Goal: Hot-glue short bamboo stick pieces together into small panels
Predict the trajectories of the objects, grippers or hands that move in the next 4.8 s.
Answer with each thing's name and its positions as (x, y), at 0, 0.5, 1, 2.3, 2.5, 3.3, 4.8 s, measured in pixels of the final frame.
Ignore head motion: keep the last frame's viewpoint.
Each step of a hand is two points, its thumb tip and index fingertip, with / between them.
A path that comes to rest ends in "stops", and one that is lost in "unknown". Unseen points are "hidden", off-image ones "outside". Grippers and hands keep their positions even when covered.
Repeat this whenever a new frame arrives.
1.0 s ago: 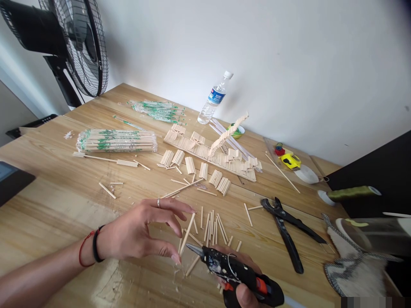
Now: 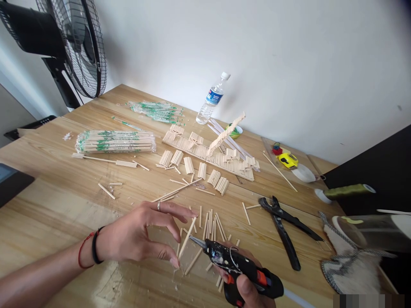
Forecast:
black hot glue gun: (239, 267) (242, 264) (244, 262) (255, 221) (259, 222) (262, 228) (262, 228)
short bamboo stick: (186, 239) (188, 241) (188, 242) (176, 208) (177, 209) (176, 212) (180, 223)
short bamboo stick: (179, 245) (179, 245) (179, 245) (179, 245) (179, 245) (177, 247) (186, 223)
left hand: (178, 269)/(181, 251) (177, 271)/(180, 255) (179, 272)/(174, 263) (173, 230)/(161, 227) (173, 233)/(161, 228) (170, 229)/(160, 226) (175, 244)/(165, 229)
right hand: (240, 277)/(220, 247) (241, 274)/(223, 252) (245, 270)/(225, 244) (248, 226)/(257, 229) (256, 230)/(258, 225) (170, 266)/(170, 233) (177, 247)/(197, 213)

